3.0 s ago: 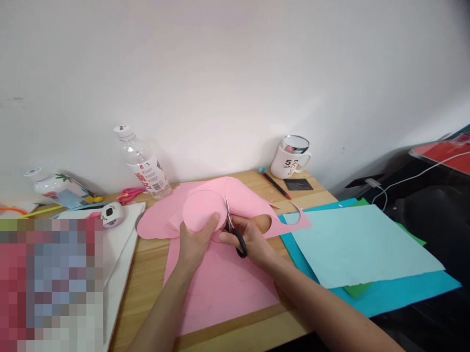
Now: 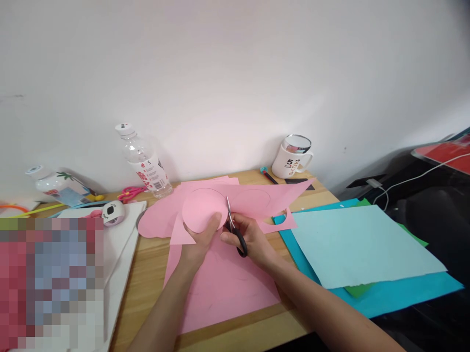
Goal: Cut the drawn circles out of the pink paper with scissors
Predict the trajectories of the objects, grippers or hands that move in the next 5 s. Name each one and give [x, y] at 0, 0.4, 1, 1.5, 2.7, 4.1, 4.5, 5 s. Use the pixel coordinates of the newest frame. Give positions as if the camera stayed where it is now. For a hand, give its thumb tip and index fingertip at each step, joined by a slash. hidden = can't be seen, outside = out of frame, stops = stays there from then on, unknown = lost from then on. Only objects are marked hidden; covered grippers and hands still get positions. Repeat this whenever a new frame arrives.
pink paper sheet with cutouts: [251, 199] [252, 201] [250, 202] [254, 212] [253, 211] [265, 218] stops
left hand: [217, 213]/[209, 207] [216, 213]/[201, 205] [213, 212]/[206, 212] [221, 216]/[215, 215] [220, 216]/[214, 215] [222, 217]/[221, 222] [223, 217]/[219, 213] [221, 216]/[219, 213]

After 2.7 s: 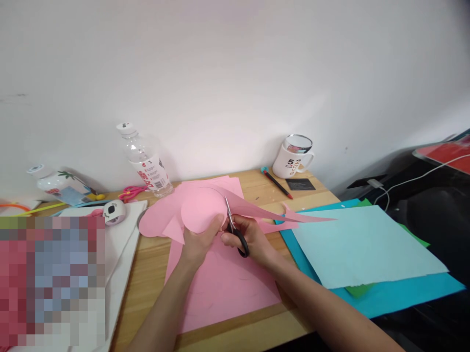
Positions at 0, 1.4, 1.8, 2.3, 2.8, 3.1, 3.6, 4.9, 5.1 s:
pink paper sheet with cutouts: [253, 210] [266, 218] stops
left hand: [221, 216]/[214, 215] [223, 217]/[222, 222] [223, 216]/[220, 212] [222, 215]/[219, 213] [220, 216]/[218, 214] [217, 214]/[215, 216] [224, 217]/[220, 210] [221, 216]/[218, 210] [219, 215]/[217, 215]
right hand: [219, 241]/[227, 234] [220, 240]/[228, 233] [220, 241]/[227, 232] [221, 240]/[226, 233] [220, 236]/[227, 236] [219, 238]/[230, 237] [220, 238]/[219, 222] [220, 233]/[227, 236] [220, 235]/[228, 237]

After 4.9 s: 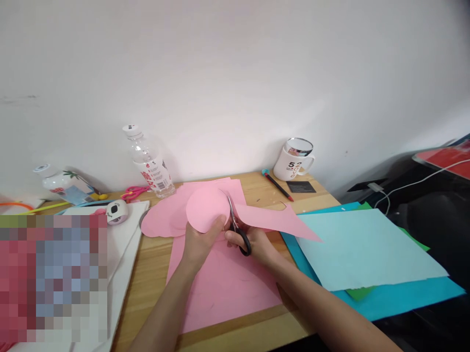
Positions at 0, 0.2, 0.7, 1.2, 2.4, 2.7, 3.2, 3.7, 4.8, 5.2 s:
pink paper sheet with cutouts: [269, 217] [269, 218] [270, 216] [270, 217] [268, 214] [265, 212] [265, 212] [265, 211] [260, 245] [258, 255]
left hand: [223, 216]/[220, 211] [221, 216]/[219, 215] [226, 218]/[218, 206] [226, 217]/[221, 212] [222, 214]/[218, 215] [225, 217]/[222, 217] [225, 217]/[220, 213] [222, 215]/[217, 213] [213, 211]/[211, 224] [212, 210]/[213, 221]

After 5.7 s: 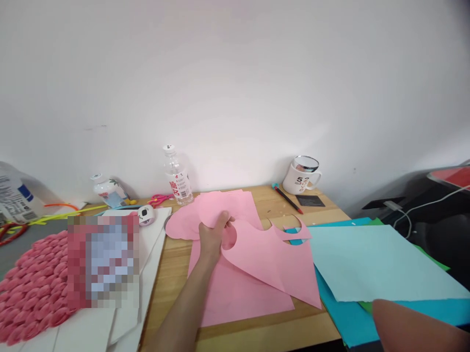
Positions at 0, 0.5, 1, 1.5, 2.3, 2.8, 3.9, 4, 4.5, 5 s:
black-handled scissors: hidden [266, 222] [247, 230] stops
left hand: [228, 214]/[230, 220] [228, 214]/[230, 222] [234, 217]/[229, 219] [236, 219]/[230, 218] [236, 218]/[231, 220] [233, 218]/[226, 217] stops

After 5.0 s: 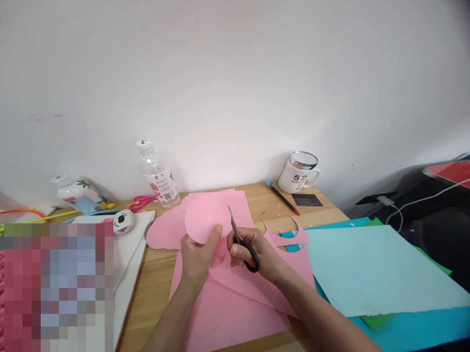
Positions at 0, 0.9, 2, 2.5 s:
black-handled scissors: [239, 241] [252, 299] [254, 234] [246, 246]
pink paper sheet with cutouts: [263, 284] [263, 284] [198, 195] [232, 201]
left hand: [220, 227]/[217, 235] [209, 217]/[217, 214] [198, 219]/[196, 241] [222, 227]/[205, 249]
right hand: [231, 251]/[237, 256] [262, 292]/[252, 296] [239, 253]/[242, 240] [233, 267]/[244, 252]

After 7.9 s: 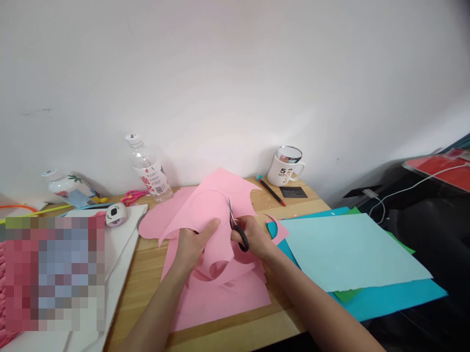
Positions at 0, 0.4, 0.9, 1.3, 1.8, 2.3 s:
right hand: [229, 235]/[239, 238] [233, 237]/[236, 239] [232, 236]/[234, 241] [228, 236]/[229, 231] [226, 234]/[227, 229] [225, 229]/[224, 226]

